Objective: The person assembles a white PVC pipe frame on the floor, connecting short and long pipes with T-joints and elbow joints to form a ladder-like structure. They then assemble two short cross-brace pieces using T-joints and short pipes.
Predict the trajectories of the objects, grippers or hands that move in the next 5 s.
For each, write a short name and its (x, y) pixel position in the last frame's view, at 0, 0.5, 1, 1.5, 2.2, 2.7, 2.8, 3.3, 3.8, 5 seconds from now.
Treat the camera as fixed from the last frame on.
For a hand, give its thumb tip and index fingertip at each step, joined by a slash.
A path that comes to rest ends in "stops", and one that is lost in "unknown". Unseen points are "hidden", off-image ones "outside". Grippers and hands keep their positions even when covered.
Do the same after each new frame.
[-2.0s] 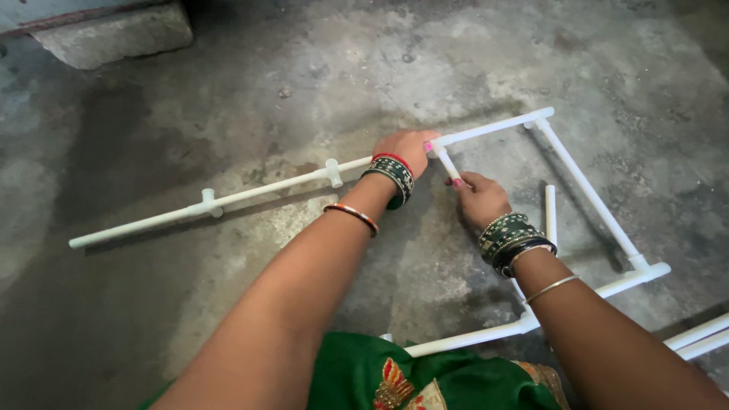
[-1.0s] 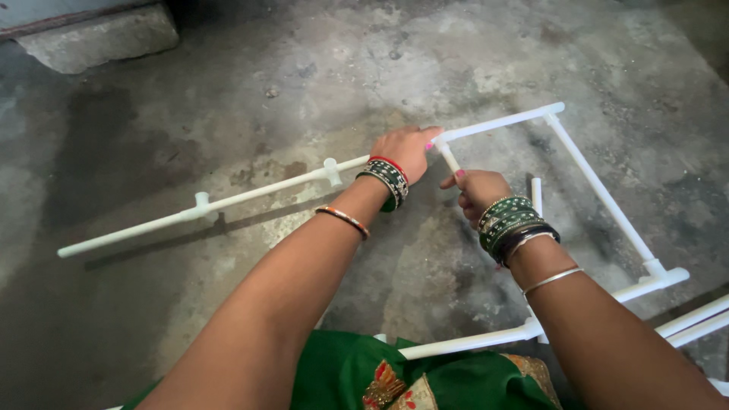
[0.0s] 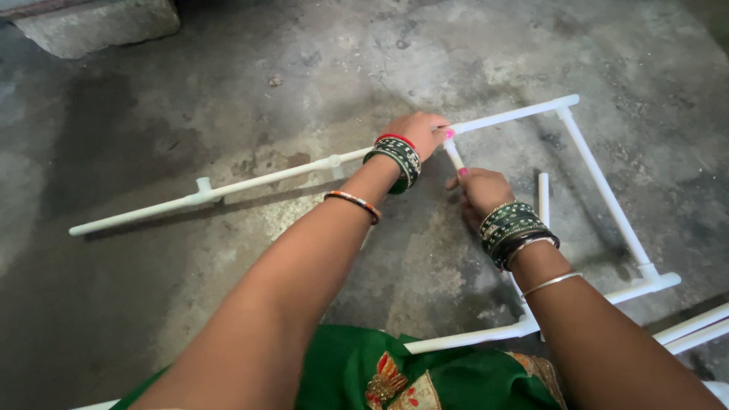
white PVC ladder frame: (451, 134) (452, 140) (450, 142) (450, 140) (443, 108) (437, 119) (437, 119) (437, 119) (437, 119) (462, 84)
long white PVC pipe with T-joints: (412, 347) (413, 349) (409, 348) (409, 335) (409, 335) (409, 335) (409, 335) (419, 333) (335, 332) (346, 265)
short white PVC pipe: (544, 222) (544, 222) (544, 222) (543, 248) (586, 174) (626, 156) (622, 173) (414, 176) (397, 181) (397, 181)
left hand: (447, 133)/(445, 129) (452, 137)/(451, 138) (450, 141)/(446, 144) (443, 135)/(449, 121) (479, 168)/(500, 152) (531, 184)/(540, 148) (541, 197)/(548, 163) (386, 186)/(387, 182) (475, 266)/(475, 244) (482, 237)/(506, 219)
right hand: (463, 175)/(453, 186) (463, 177)/(451, 189) (460, 175)/(451, 192) (512, 189)/(533, 182) (585, 159)/(598, 154) (627, 148)/(649, 147) (623, 163)/(644, 164) (507, 279)/(511, 280) (512, 247)/(513, 234) (544, 203)/(534, 209)

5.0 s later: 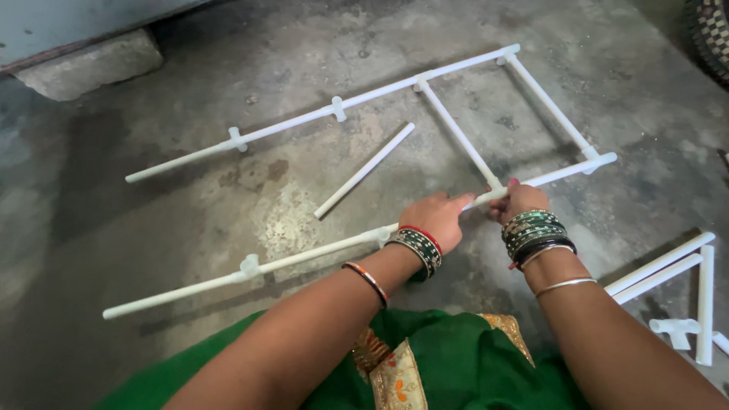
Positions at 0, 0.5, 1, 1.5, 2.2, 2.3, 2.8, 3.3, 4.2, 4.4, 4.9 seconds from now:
white PVC ladder frame: (420, 80) (426, 80) (424, 81) (422, 82) (426, 72) (426, 71) (421, 77) (440, 69) (463, 61) (470, 60) (485, 70)
long white PVC pipe with T-joints: (319, 253) (316, 234) (328, 251) (351, 250) (338, 241) (338, 240) (347, 248) (347, 228) (375, 234) (396, 240) (450, 248)
short white PVC pipe: (366, 170) (366, 170) (366, 170) (352, 174) (380, 187) (384, 192) (391, 235) stops
left hand: (453, 217)/(474, 198) (458, 208)/(473, 201) (465, 208)/(472, 203) (373, 168)/(368, 150) (418, 239)/(423, 200) (414, 231)/(426, 202) (415, 239)/(412, 221) (414, 215)/(402, 200) (451, 189)/(436, 191) (441, 197)/(427, 185) (472, 225)/(457, 206)
right hand: (516, 181)/(508, 188) (518, 186)/(514, 191) (516, 187)/(510, 192) (554, 183)/(548, 180) (473, 191)/(470, 192) (475, 189)/(472, 191) (518, 176)/(508, 179) (523, 176)/(515, 175) (470, 186)/(464, 192) (490, 190)/(484, 194) (526, 205)/(520, 208)

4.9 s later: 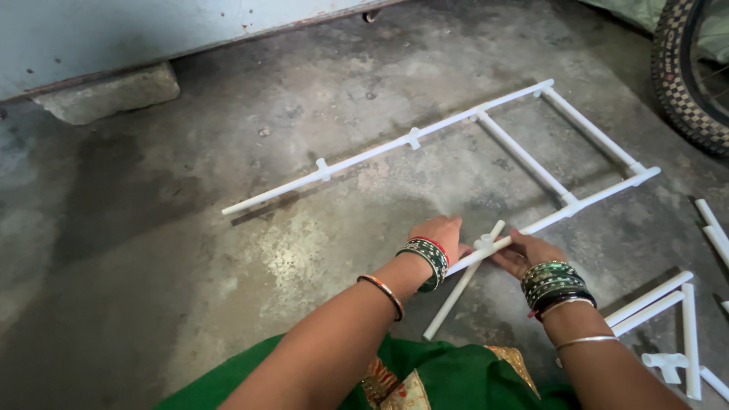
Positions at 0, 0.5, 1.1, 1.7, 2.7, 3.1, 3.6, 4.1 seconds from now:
long white PVC pipe with T-joints: (449, 270) (415, 275) (421, 270) (426, 258) (444, 270) (447, 271) (450, 272) (453, 281)
short white PVC pipe: (466, 278) (475, 268) (550, 206) (431, 175) (465, 193) (444, 193) (436, 189) (454, 161)
left hand: (469, 249)/(454, 232) (477, 251)/(470, 233) (502, 227)/(504, 204) (418, 187)/(407, 187) (454, 206)/(454, 209) (435, 206)/(443, 203) (433, 206)/(438, 204) (471, 199)/(441, 200)
right hand: (517, 232)/(511, 235) (477, 253)/(500, 251) (543, 206)/(541, 208) (492, 221)/(483, 221) (506, 222)/(498, 229) (512, 227)/(502, 230) stops

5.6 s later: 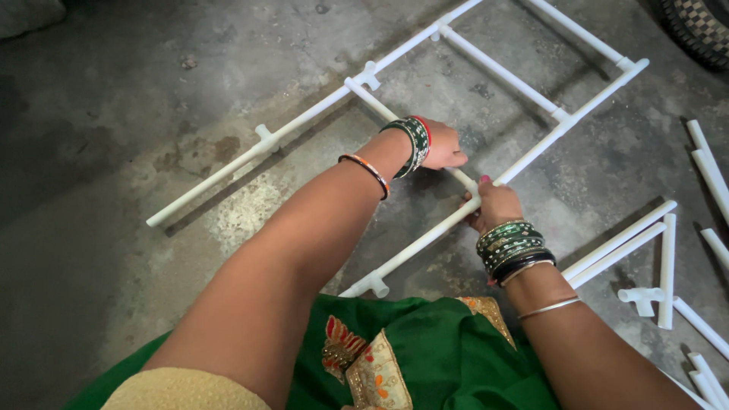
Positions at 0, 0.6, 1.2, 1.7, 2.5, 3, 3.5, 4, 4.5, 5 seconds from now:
white PVC ladder frame: (442, 26) (453, 17) (447, 16) (463, 19) (470, 18) (478, 16) (503, 22) (504, 41) (512, 42) (505, 41)
long white PVC pipe with T-joints: (421, 244) (419, 239) (425, 244) (427, 248) (427, 250) (427, 251) (436, 267) (430, 284) (423, 290) (421, 279)
short white PVC pipe: (410, 132) (409, 111) (379, 91) (384, 89) (393, 92) (402, 94) (412, 104) (390, 142) stops
left hand: (462, 158)/(443, 160) (354, 82)/(361, 64) (354, 82)/(365, 62) (374, 51)/(379, 79) (392, 42)/(388, 82) (398, 56)/(396, 86) (395, 75)/(388, 95) (384, 91)/(386, 110) (396, 98)/(391, 112) (395, 91)/(389, 106)
right hand: (483, 177)/(475, 184) (494, 171)/(522, 170) (411, 109)/(412, 102) (415, 103)/(414, 101) (420, 105)/(418, 108) (425, 109)/(420, 111) (439, 29)/(426, 52) (474, 50)/(448, 64) (478, 58)/(450, 73) (454, 59)/(431, 75)

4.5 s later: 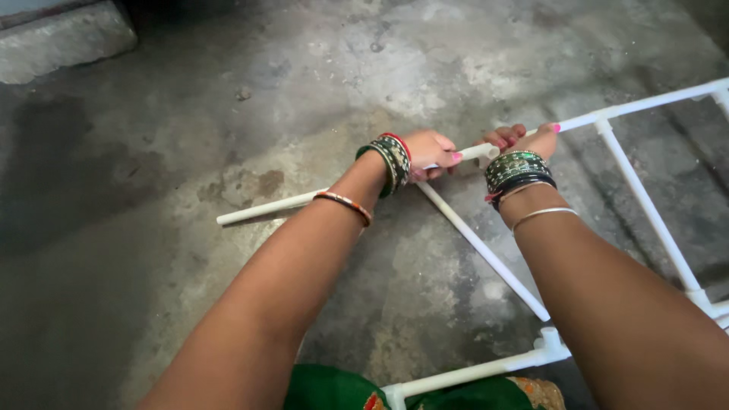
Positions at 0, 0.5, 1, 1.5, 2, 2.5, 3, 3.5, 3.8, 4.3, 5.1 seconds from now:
white PVC ladder frame: (600, 117) (594, 116) (582, 123) (584, 127) (586, 127) (613, 127) (609, 125) (600, 125) (593, 131) (591, 144) (595, 144)
long white PVC pipe with T-joints: (469, 374) (469, 362) (460, 352) (469, 358) (470, 359) (473, 368) (479, 372) (478, 371) (478, 371) (479, 377) (477, 371)
short white PVC pipe: (478, 245) (478, 245) (473, 242) (533, 233) (534, 228) (521, 172) (513, 177) (508, 180) (518, 187) (530, 208) (589, 240)
left hand: (461, 159)/(453, 172) (460, 151)/(450, 165) (457, 148)/(453, 154) (486, 143)/(465, 155) (482, 148)/(468, 157) (497, 161)/(489, 146) (480, 147)/(466, 167) (513, 143)/(485, 163) (510, 170)/(485, 176) (511, 162)/(485, 162) (489, 164)/(494, 166)
right hand: (553, 125)/(521, 138) (526, 123)/(499, 137) (433, 217)/(450, 210) (509, 192)/(507, 188) (511, 184)/(510, 179) (545, 126)/(537, 136) (541, 125)/(533, 131) (528, 130)/(524, 133) (523, 139)/(504, 146) (539, 151)/(525, 163) (530, 202)/(519, 209)

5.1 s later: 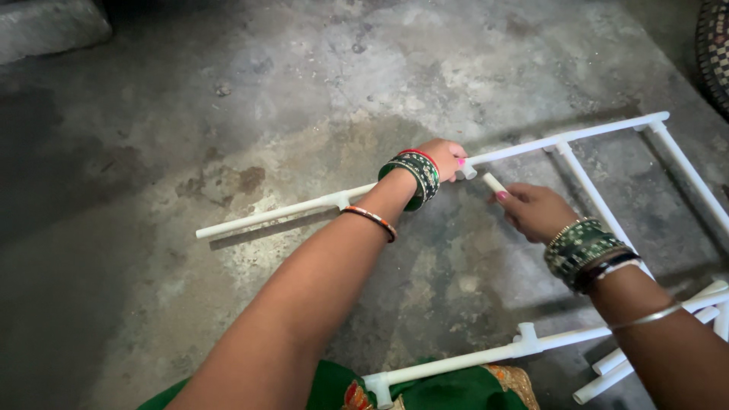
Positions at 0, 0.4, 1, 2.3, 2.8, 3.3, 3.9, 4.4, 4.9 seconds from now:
white PVC ladder frame: (560, 141) (558, 135) (549, 128) (543, 126) (531, 124) (528, 98) (513, 91) (488, 86) (488, 78)
long white PVC pipe with T-joints: (451, 363) (460, 363) (464, 354) (448, 344) (441, 321) (464, 313) (469, 305) (472, 311) (481, 304)
short white PVC pipe: (551, 233) (533, 229) (516, 230) (511, 242) (490, 221) (484, 195) (481, 191) (468, 186) (471, 183)
left hand: (461, 160)/(467, 162) (461, 157)/(464, 160) (458, 158)/(461, 157) (482, 181)/(494, 165) (520, 274)/(516, 259) (509, 240)/(504, 225) (517, 245)/(516, 234) (520, 242)/(519, 234) (523, 234)/(522, 231)
right hand: (500, 197)/(490, 204) (490, 196)/(479, 192) (486, 190)/(486, 191) (637, 226)/(629, 232) (547, 280)/(535, 282) (558, 257)/(543, 260) (563, 246)/(549, 246) (566, 238)/(541, 239) (563, 229)/(547, 231)

